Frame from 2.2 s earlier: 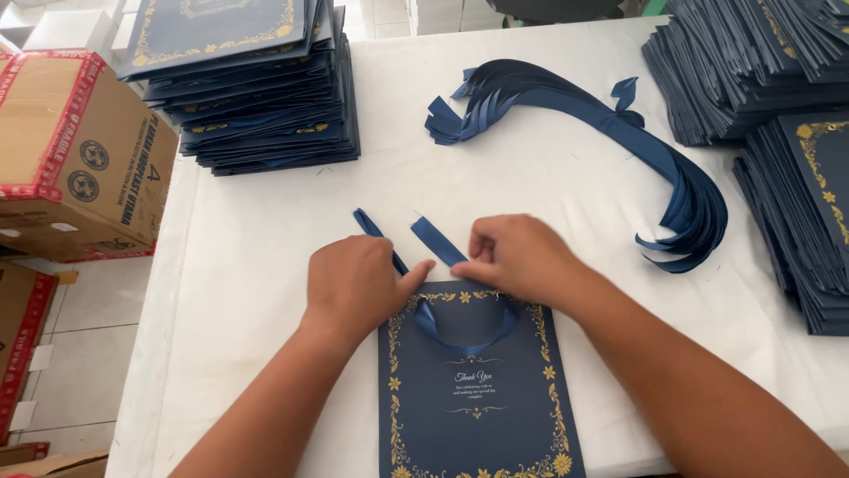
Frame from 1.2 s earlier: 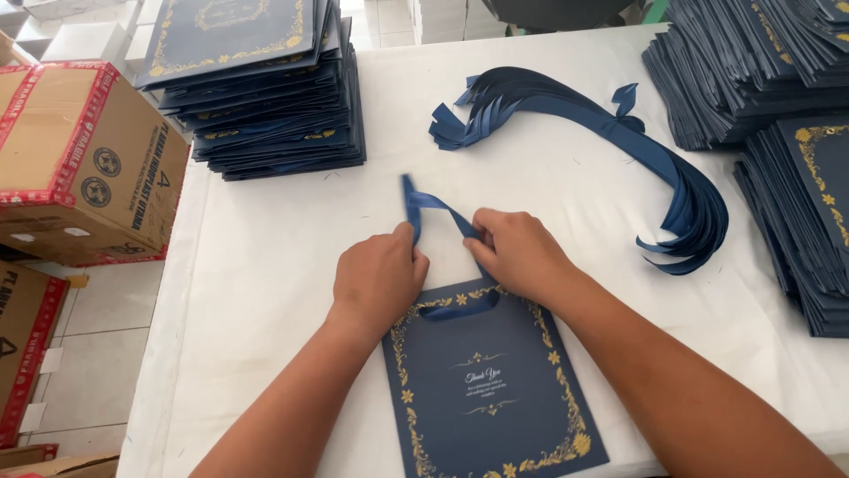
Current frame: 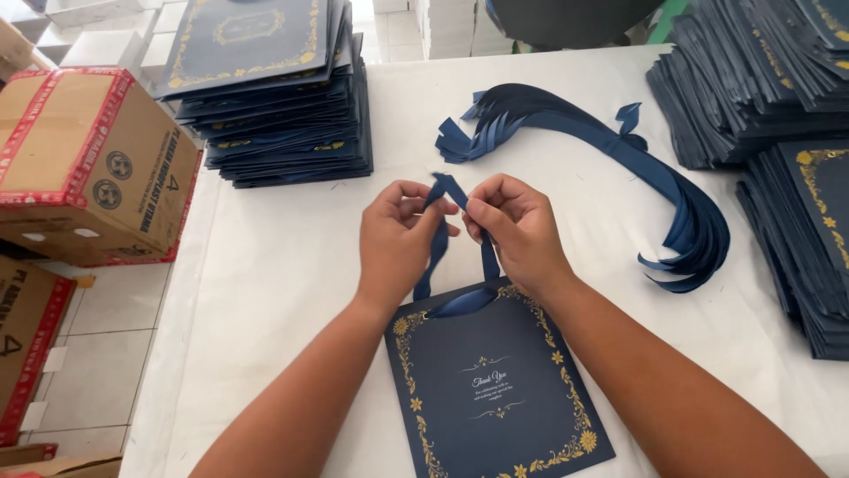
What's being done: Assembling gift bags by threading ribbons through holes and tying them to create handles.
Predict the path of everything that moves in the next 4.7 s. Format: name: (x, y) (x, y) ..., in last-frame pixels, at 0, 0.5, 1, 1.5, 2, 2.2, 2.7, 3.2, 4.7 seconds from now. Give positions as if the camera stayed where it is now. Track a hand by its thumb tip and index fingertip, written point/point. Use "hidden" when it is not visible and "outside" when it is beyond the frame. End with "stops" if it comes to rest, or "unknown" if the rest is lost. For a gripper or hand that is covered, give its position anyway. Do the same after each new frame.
blue satin ribbon: (440, 239) (449, 227) (452, 233) (458, 238) (455, 241) (453, 239) (452, 246) (457, 252) (444, 221)
left hand: (442, 205)/(440, 202) (447, 201)/(446, 196) (441, 203)/(437, 197) (459, 207)/(451, 201) (455, 204)/(448, 207) (457, 199)/(450, 205) (457, 208)/(450, 211) (439, 213)/(453, 213) (421, 183)/(431, 180)
right hand: (467, 200)/(469, 210) (444, 228)/(454, 212) (472, 198)/(478, 216) (463, 211)/(476, 227) (445, 211)/(443, 219) (444, 214)/(445, 220) (446, 223)/(451, 220) (450, 227)/(453, 227) (441, 239)/(437, 241)

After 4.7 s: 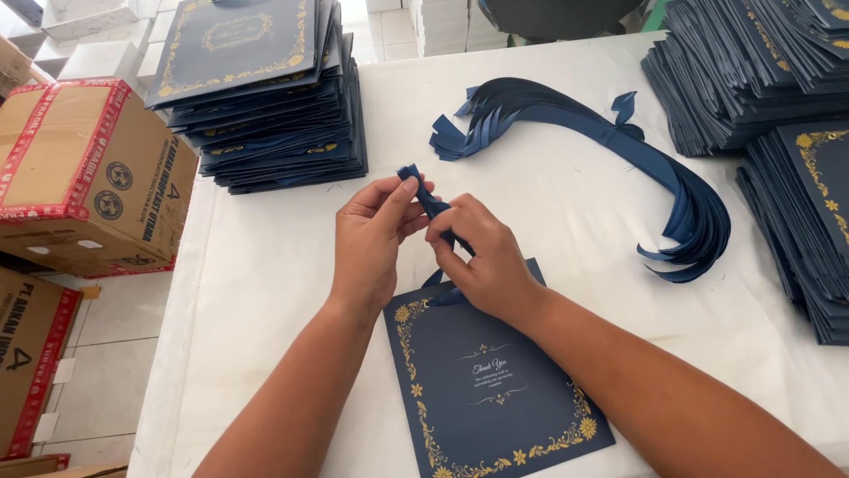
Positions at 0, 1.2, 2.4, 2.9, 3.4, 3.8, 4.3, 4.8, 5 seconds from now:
navy gift bag with gold floral border: (494, 369) (471, 336) (479, 327) stops
blue satin ribbon: (438, 219) (430, 225) (446, 222) (448, 228) (447, 229) (433, 232) (446, 227) (459, 223) (455, 225)
left hand: (413, 182)/(423, 178) (414, 233)/(413, 187) (434, 227)/(426, 166) (432, 230)/(434, 172) (432, 236)/(438, 168) (419, 215)/(396, 166) (429, 215)/(423, 183) (449, 205)/(451, 206) (454, 214)/(450, 207)
right hand: (435, 237)/(431, 240) (438, 224)/(434, 231) (445, 210)/(450, 230) (441, 225)/(451, 204) (447, 222)/(440, 215) (437, 219)/(432, 213) (445, 210)/(442, 199) (459, 209)/(456, 205) (458, 210)/(453, 205)

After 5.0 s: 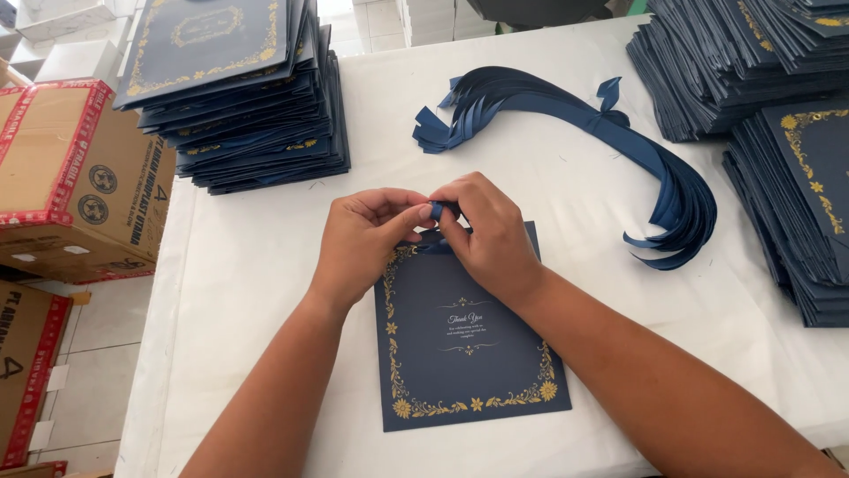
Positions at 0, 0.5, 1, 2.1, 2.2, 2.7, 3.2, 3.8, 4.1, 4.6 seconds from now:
navy gift bag with gold floral border: (467, 325) (462, 335) (465, 337) (458, 346) (458, 345) (456, 345) (458, 344) (458, 344) (456, 344) (445, 331)
blue satin ribbon: (438, 219) (429, 236) (427, 227) (436, 240) (437, 242) (433, 240) (434, 237) (435, 244) (408, 234) (423, 230)
left hand: (436, 209)/(433, 201) (421, 233)/(424, 221) (403, 205)/(407, 200) (430, 221)/(441, 238) (430, 225)/(437, 242) (421, 222)/(432, 241) (440, 238)/(445, 226) (436, 224)/(444, 229) (378, 182)/(357, 160) (384, 282)/(366, 267)
right hand: (440, 204)/(434, 199) (427, 224)/(428, 220) (427, 218)/(428, 212) (429, 231)/(435, 190) (435, 228)/(433, 203) (440, 226)/(450, 217) (442, 224)/(445, 218) (454, 218)/(457, 214) (450, 211)/(452, 180) (469, 222)/(486, 219)

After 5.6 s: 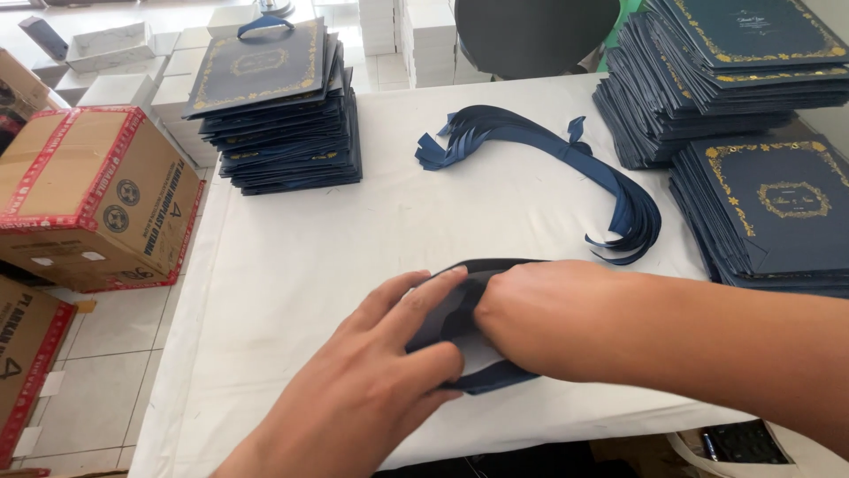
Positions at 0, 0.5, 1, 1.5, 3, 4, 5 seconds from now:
navy gift bag with gold floral border: (478, 332) (462, 304) (440, 282) (484, 316) (470, 308) stops
blue satin ribbon: (491, 378) (470, 348) (439, 228) hidden hidden hidden hidden
blue satin ribbon: hidden hidden hidden hidden (510, 249) (540, 239) (555, 222)
left hand: (453, 383)/(432, 380) (449, 356)/(425, 352) (389, 261)/(356, 215) (415, 272)/(397, 206) (470, 262)/(495, 287) (454, 259)/(447, 254) (430, 248)/(434, 243)
right hand: (527, 329)/(532, 352) (459, 325)/(498, 341) (493, 315)/(495, 287) (459, 399)/(455, 342) (472, 310)/(475, 301) (415, 263)/(421, 213) (445, 254)/(445, 250)

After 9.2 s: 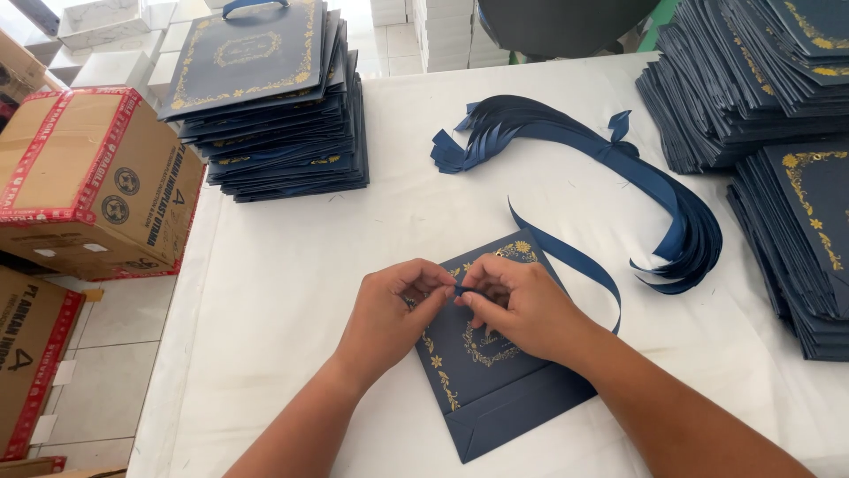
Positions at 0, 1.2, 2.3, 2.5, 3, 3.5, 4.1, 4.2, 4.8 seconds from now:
navy gift bag with gold floral border: (496, 345) (496, 345) (496, 345) (496, 345) (507, 352) (491, 368) (482, 378) stops
left hand: (451, 291)/(455, 281) (454, 296)/(461, 293) (457, 293)/(461, 288) (453, 286)/(459, 282) (477, 311)/(456, 257) (452, 309)/(442, 294) (445, 315)/(442, 312) (441, 307)/(439, 309) (457, 305)/(453, 278)
right hand: (469, 297)/(465, 295) (471, 294)/(466, 294) (470, 291)/(470, 297) (470, 283)/(467, 288) (501, 270)/(508, 277) (477, 286)/(487, 294) (470, 287)/(475, 295) stops

